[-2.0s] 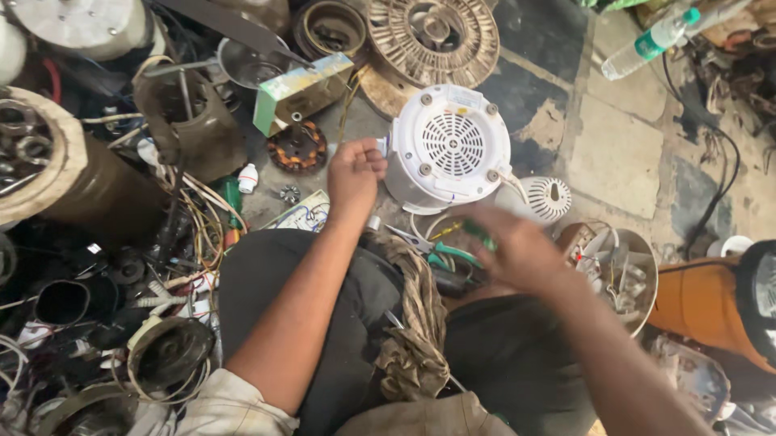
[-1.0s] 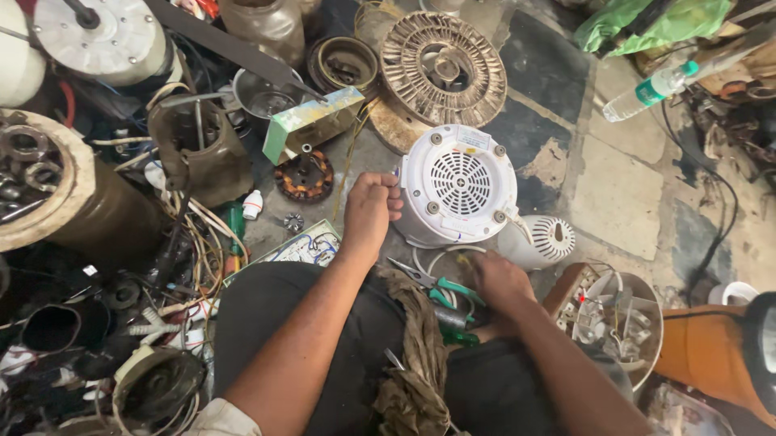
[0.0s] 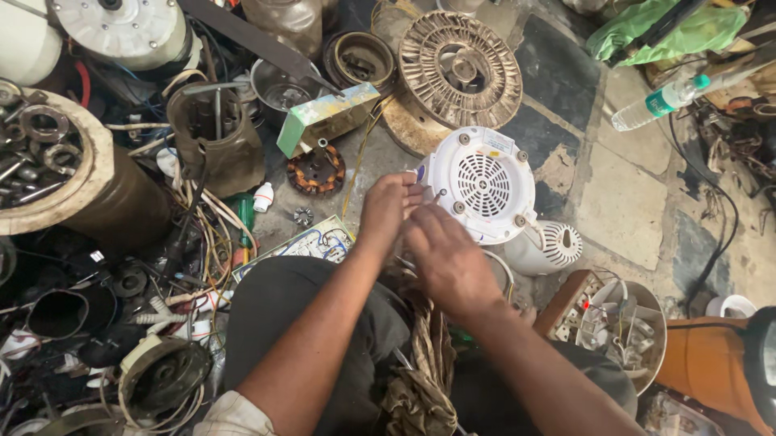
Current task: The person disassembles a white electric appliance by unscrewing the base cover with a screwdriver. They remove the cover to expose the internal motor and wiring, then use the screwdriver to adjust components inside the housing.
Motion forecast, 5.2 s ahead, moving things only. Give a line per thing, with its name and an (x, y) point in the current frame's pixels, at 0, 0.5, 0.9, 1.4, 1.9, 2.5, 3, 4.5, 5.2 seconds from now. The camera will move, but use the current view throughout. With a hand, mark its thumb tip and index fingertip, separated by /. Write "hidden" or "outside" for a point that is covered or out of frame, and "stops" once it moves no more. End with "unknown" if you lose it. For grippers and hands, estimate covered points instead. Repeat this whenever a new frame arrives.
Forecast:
white appliance housing with motor: (461, 208) (470, 212) (463, 212) (455, 217) (460, 213) (455, 211) (451, 210) (443, 203) (437, 207)
white vented base cover: (483, 185) (484, 190) (480, 187) (474, 196) (471, 192) (468, 192) (469, 189) (538, 204) (544, 213)
yellow-handled screwdriver: (424, 206) (434, 208) (425, 207) (457, 286) (457, 274) stops
small silver control knob: (416, 177) (398, 210) (386, 233) (373, 259) stops
left hand: (401, 187)/(414, 177) (454, 183)/(460, 177) (450, 198)/(446, 190) (352, 237)/(352, 229) (461, 205)/(456, 136) (455, 203)/(442, 145) (472, 159)/(455, 144) (408, 186)/(408, 144) (403, 181)/(414, 148)
right hand: (422, 251)/(410, 224) (417, 267)/(406, 251) (417, 268)/(406, 250) (461, 293)/(463, 277) (511, 236)/(520, 234) (516, 230)/(516, 235) (509, 237)/(509, 237) (507, 243)/(500, 230) (510, 256)/(511, 239)

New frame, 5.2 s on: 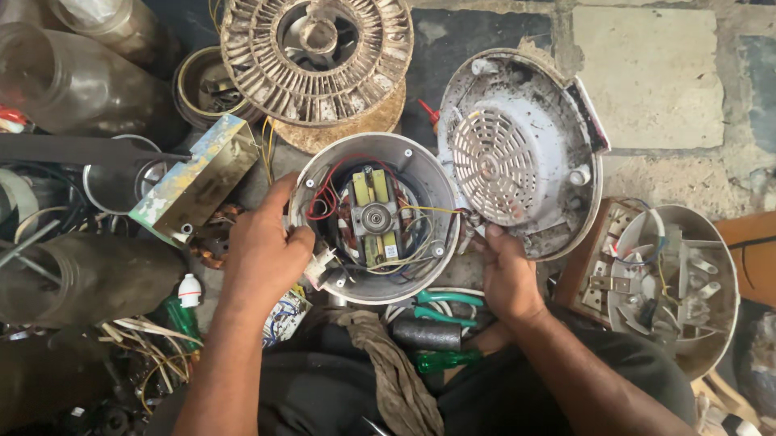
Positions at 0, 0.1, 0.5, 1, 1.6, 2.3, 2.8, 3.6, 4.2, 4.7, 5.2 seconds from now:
white appliance housing with motor: (375, 218) (377, 216) (373, 219) (380, 226) (390, 236) (391, 232) (382, 227) (384, 238) (371, 213) stops
white vented base cover: (517, 157) (518, 153) (506, 148) (526, 158) (497, 168) (508, 167) (508, 167) (508, 167) (449, 129) (428, 118) (429, 120)
left hand: (300, 229)/(297, 177) (303, 228)/(294, 173) (299, 226)/(291, 177) (308, 237)/(300, 182) (333, 248)/(322, 184) (325, 239)/(320, 180) (318, 232)/(312, 188) (318, 263)/(304, 204) (309, 253)/(297, 202) stops
right hand: (497, 231)/(495, 201) (496, 227)/(488, 201) (490, 223)/(479, 201) (508, 236)/(496, 213) (513, 235)/(536, 200) (366, 262)/(393, 215) (383, 249)/(398, 203) (461, 215)/(447, 171) (434, 242)/(437, 216) (444, 241)/(442, 220) (444, 239)/(444, 216)

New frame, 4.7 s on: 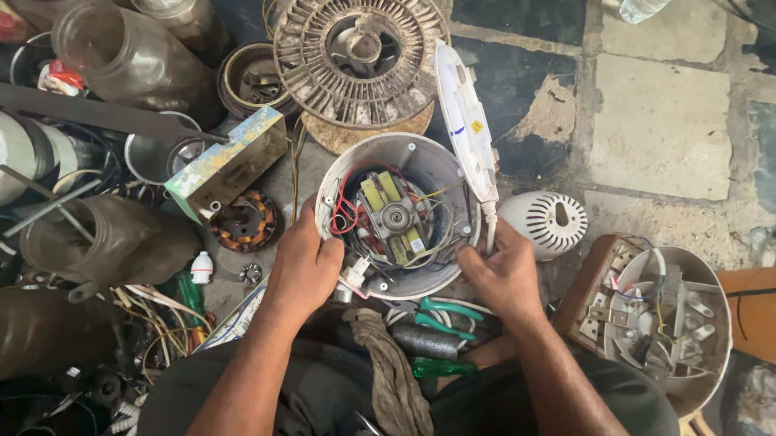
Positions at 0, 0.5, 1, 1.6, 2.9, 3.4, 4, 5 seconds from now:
left hand: (329, 237)/(329, 192) (334, 236)/(330, 194) (332, 234)/(330, 196) (337, 235)/(331, 204) (335, 239)/(330, 201) (337, 240)/(330, 193) (340, 240)/(330, 192) (348, 250)/(320, 214)
right hand: (460, 245)/(460, 226) (460, 243)/(462, 222) (460, 239)/(461, 214) (459, 229)/(456, 208) (461, 234)/(458, 212) (464, 236)/(467, 210) (468, 234)/(468, 214) (470, 237)/(471, 202)

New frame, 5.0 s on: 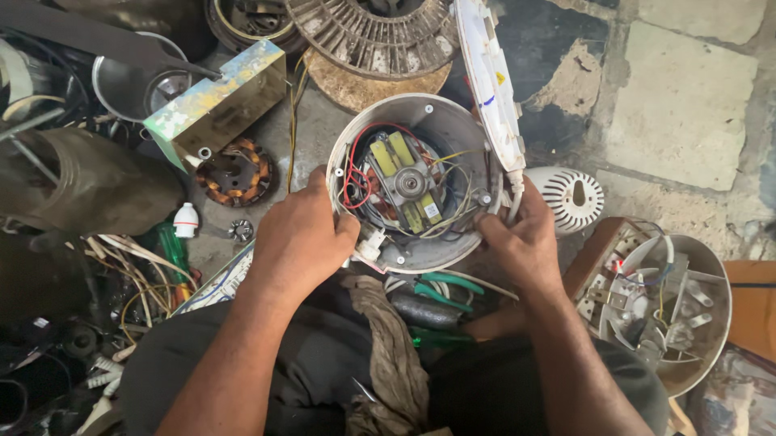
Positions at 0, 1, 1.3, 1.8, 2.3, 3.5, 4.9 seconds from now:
white appliance housing with motor: (412, 183) (413, 179) (413, 177) (413, 177) (409, 182) (432, 225) (426, 220)
white vented base cover: (490, 82) (490, 80) (490, 79) (486, 77) (480, 76) (573, 190) (573, 190)
left hand: (348, 216)/(319, 172) (346, 207)/(325, 163) (345, 210)/(320, 163) (345, 212)/(318, 168) (339, 208)/(314, 166) (368, 225)/(362, 165) (357, 215)/(353, 165)
right hand: (481, 215)/(485, 177) (478, 215)/(483, 174) (478, 211)/(484, 172) (479, 208)/(485, 167) (481, 212)/(486, 178) (412, 165)/(429, 159) (393, 168)/(432, 162)

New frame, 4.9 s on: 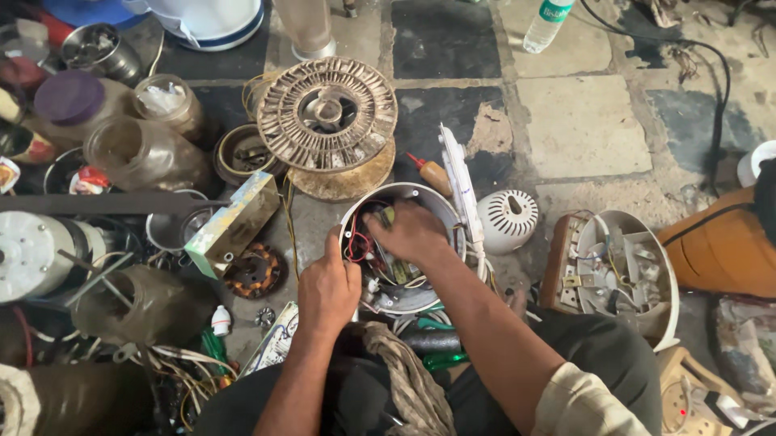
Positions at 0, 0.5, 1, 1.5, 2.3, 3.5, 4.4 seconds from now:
right hand: (365, 219)/(396, 209) (369, 218)/(399, 214) (366, 224)/(399, 195) (367, 224)/(398, 195) (365, 224)/(396, 201) (359, 223)/(380, 203) (358, 225)/(390, 210)

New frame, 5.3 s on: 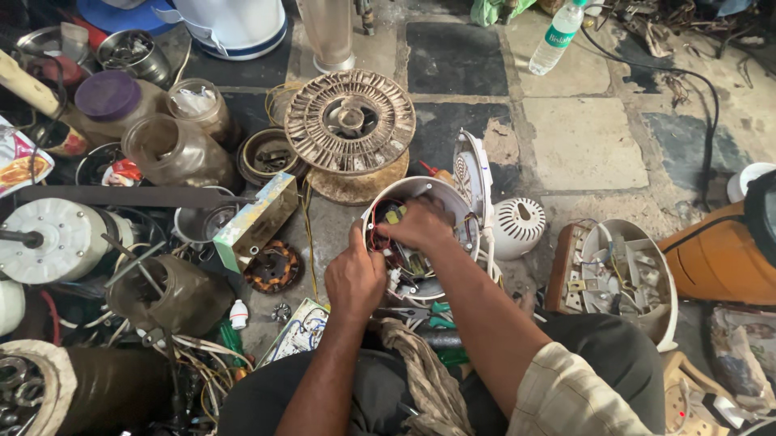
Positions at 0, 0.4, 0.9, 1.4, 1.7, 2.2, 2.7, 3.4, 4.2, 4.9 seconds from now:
white appliance housing with motor: (420, 239) (419, 239) (420, 236) (418, 237) (418, 235) (417, 235) (413, 238) (413, 235) (387, 235) (388, 234)
left hand: (375, 249)/(357, 217) (374, 246)/(359, 219) (373, 249)/(358, 221) (374, 250)/(357, 222) (374, 249)/(357, 223) (374, 251)/(354, 223) (372, 244)/(355, 212) (367, 237)/(357, 209) (346, 240)/(343, 220) (347, 239)/(341, 217)
right hand: (378, 232)/(407, 206) (377, 234)/(407, 207) (378, 230)/(407, 209) (375, 234)/(404, 204) (378, 234)/(402, 209) (375, 231)/(397, 201) (377, 229)/(385, 201) (376, 222)/(397, 208) (356, 221)/(383, 202) (355, 218)/(382, 194)

